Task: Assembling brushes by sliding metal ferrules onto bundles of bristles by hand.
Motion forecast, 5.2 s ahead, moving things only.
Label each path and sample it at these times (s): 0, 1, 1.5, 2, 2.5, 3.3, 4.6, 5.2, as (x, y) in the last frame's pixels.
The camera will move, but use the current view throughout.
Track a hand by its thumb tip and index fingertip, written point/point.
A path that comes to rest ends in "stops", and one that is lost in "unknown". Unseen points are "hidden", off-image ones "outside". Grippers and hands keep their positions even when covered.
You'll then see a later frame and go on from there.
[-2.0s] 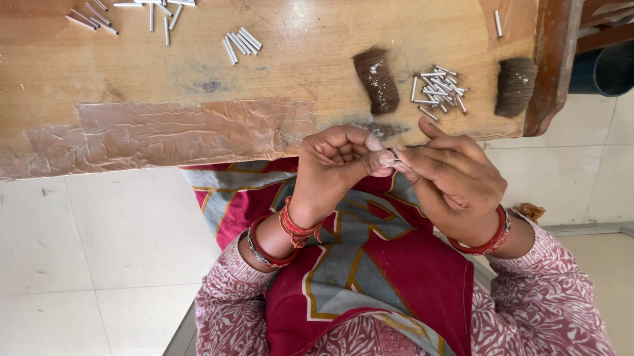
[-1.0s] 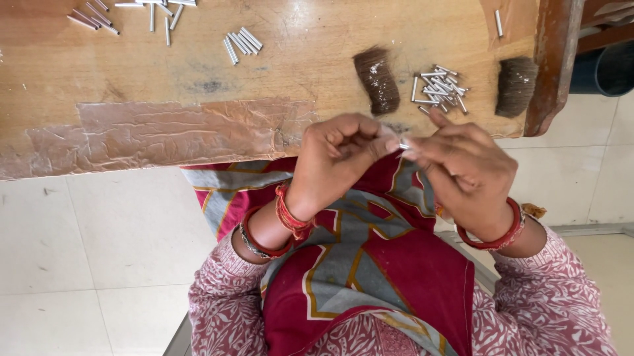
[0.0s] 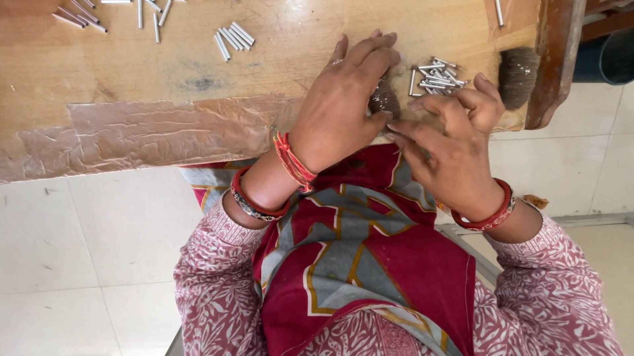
reddish-brown bristle bundle: (383, 97) (371, 75) stops
silver metal ferrule: (221, 47) (221, 47) (221, 47) (221, 47) (221, 47) hidden (393, 148) (394, 155)
left hand: (380, 112)/(395, 56) (356, 99)/(342, 66) (378, 157)/(371, 142) (384, 157)/(383, 160) (367, 148)/(366, 147) (245, 15)/(239, 0) (376, 143)/(371, 134) (378, 153)/(374, 140)
right hand: (398, 139)/(396, 131) (400, 144)/(390, 132) (394, 160)/(395, 148) (394, 168)/(396, 142) (412, 164)/(393, 157) (410, 156)/(399, 143) (403, 154)/(399, 141) (403, 163)/(402, 143)

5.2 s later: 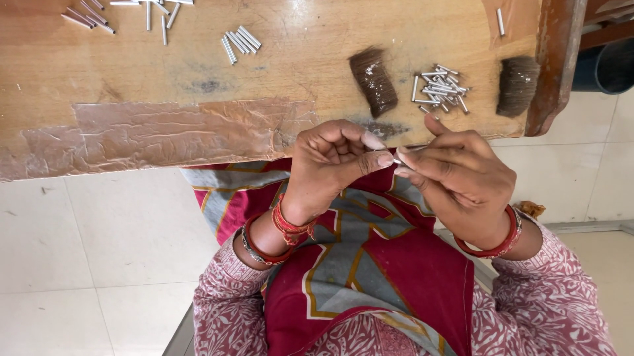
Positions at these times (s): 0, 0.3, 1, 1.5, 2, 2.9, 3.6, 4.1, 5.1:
reddish-brown bristle bundle: (372, 82) (372, 82) (372, 82) (373, 93) (380, 99) (380, 86) (375, 81) stops
silver metal ferrule: (396, 160) (397, 162) (397, 172) (435, 114) (477, 50) stops
left hand: (380, 158)/(375, 146) (378, 159)/(375, 149) (381, 166)/(378, 160) (371, 96)/(367, 66) (383, 111)/(385, 69) (385, 102)/(382, 50) (376, 157)/(369, 140) (389, 157)/(381, 158) (221, 53)/(216, 47)
right hand: (404, 169)/(404, 148) (409, 168)/(407, 151) (411, 174)/(399, 160) (439, 128)/(422, 118) (422, 138)/(395, 136) (402, 146)/(398, 138) (395, 161)/(395, 147) (395, 166)/(399, 141) (408, 157)/(396, 146)

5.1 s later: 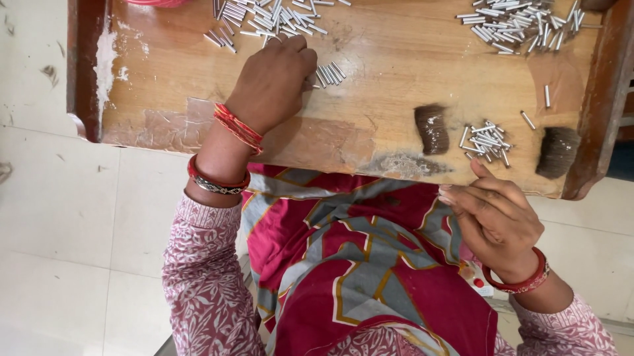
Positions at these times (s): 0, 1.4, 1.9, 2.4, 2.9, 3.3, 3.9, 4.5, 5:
reddish-brown bristle bundle: (432, 130) (432, 130) (432, 130) (432, 130) (432, 130) (433, 130) (436, 138) (444, 147) (441, 121)
silver metal ferrule: hidden (454, 181) (457, 184) (453, 190) (449, 200) (476, 167) (518, 116) stops
left hand: (306, 82)/(305, 77) (424, 180)/(421, 171) (426, 188)/(424, 179) (425, 191)/(423, 182) (425, 199)/(423, 193) (428, 131)/(430, 106) (437, 148)/(443, 115) (436, 159)/(450, 115) (434, 137)/(430, 102)
right hand: (453, 197)/(446, 184) (449, 191)/(446, 179) (440, 198)/(455, 168) (455, 202)/(453, 184) (449, 207)/(444, 191) (504, 159)/(497, 144) (462, 182)/(452, 178) (450, 178)/(449, 174) (445, 180)/(444, 167)

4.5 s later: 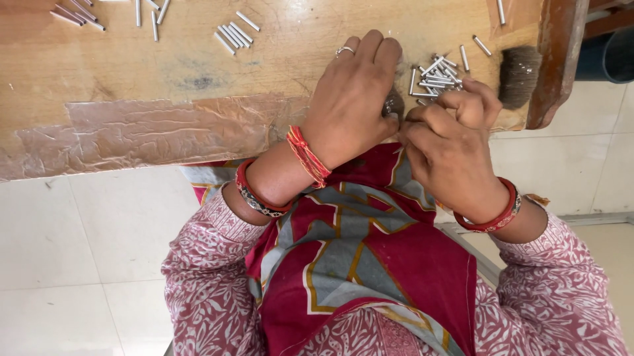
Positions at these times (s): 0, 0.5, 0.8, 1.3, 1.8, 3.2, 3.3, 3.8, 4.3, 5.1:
reddish-brown bristle bundle: (393, 102) (379, 74) stops
silver metal ferrule: (225, 43) (225, 43) (225, 43) (225, 43) (225, 43) (399, 168) (401, 169) (395, 148) (401, 154) (400, 169)
left hand: (387, 118)/(392, 63) (375, 96)/(358, 54) (352, 121)/(337, 96) (380, 153)/(377, 148) (383, 162)/(384, 161) (384, 156)/(383, 149) (383, 158)/(384, 151) (379, 143)/(374, 132) (381, 153)/(375, 143) (381, 162)/(378, 155)
right hand: (407, 136)/(404, 133) (401, 140)/(396, 126) (401, 151)/(394, 134) (398, 162)/(395, 149) (404, 166)/(394, 153) (412, 171)/(412, 162) (409, 171)/(409, 162) (406, 152)/(401, 141) (396, 164)/(408, 123) (411, 167)/(404, 151)

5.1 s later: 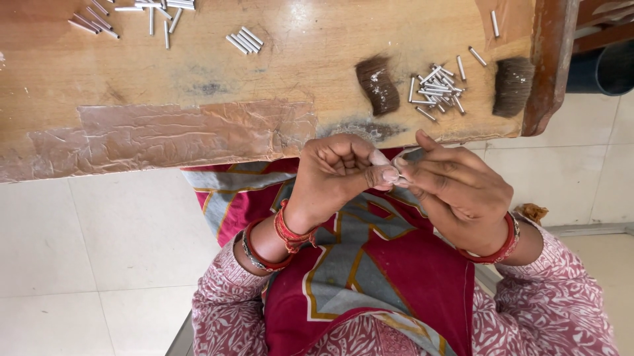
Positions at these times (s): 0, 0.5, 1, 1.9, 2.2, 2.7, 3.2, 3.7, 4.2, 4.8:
reddish-brown bristle bundle: (377, 86) (381, 92) (384, 110) (388, 99) (377, 84) stops
silver metal ferrule: (401, 177) (427, 122) (454, 63) stops
silver metal ferrule: (237, 44) (237, 44) (237, 44) (237, 44) (237, 44) (237, 44) (237, 44) (237, 44) (308, 100) (401, 173)
left hand: (383, 170)/(380, 164) (378, 95)/(372, 75) (378, 106)/(383, 84) (383, 107)/(390, 59) (368, 104)/(357, 65) (379, 160)/(372, 145) (386, 163)/(382, 160) (383, 167)/(385, 167) (229, 53)/(227, 44) (385, 163)/(387, 155)
right hand: (412, 175)/(405, 160) (459, 108)/(461, 96) (426, 138)/(397, 133) (407, 148)/(402, 141) (405, 149)/(394, 136) (396, 162)/(398, 150) (397, 167)/(403, 145) (410, 169)/(395, 158) (404, 160)/(398, 150) (412, 173)/(412, 166)

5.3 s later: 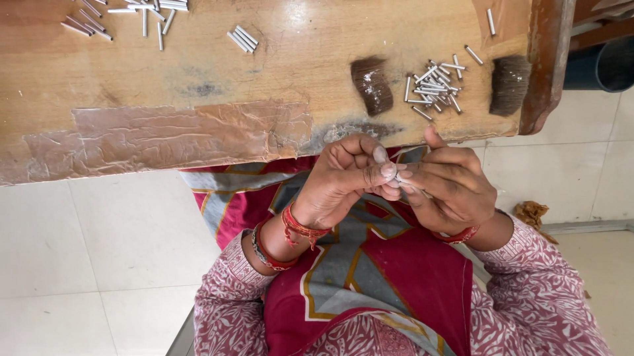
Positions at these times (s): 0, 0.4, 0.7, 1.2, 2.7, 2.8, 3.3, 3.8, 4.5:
reddish-brown bristle bundle: (371, 86) (371, 86) (371, 86) (371, 86) (373, 93) (378, 102) (379, 98) (387, 109) (374, 79)
silver metal ferrule: (399, 177) (393, 156) (395, 161) (394, 166) (445, 40) stops
left hand: (381, 167)/(379, 160) (375, 153)/(371, 144) (377, 158)/(374, 149) (380, 163)/(373, 150) (369, 91)/(366, 65) (364, 91)/(373, 72) (379, 116)/(385, 67) (383, 127)/(387, 70) (346, 121)/(330, 91)
right hand: (405, 180)/(409, 169) (405, 160)/(401, 147) (410, 164)/(403, 148) (403, 171)/(399, 151) (440, 132)/(419, 123) (421, 142)/(392, 135) (403, 143)/(394, 135) (401, 144)/(399, 141) (395, 153)/(387, 137)

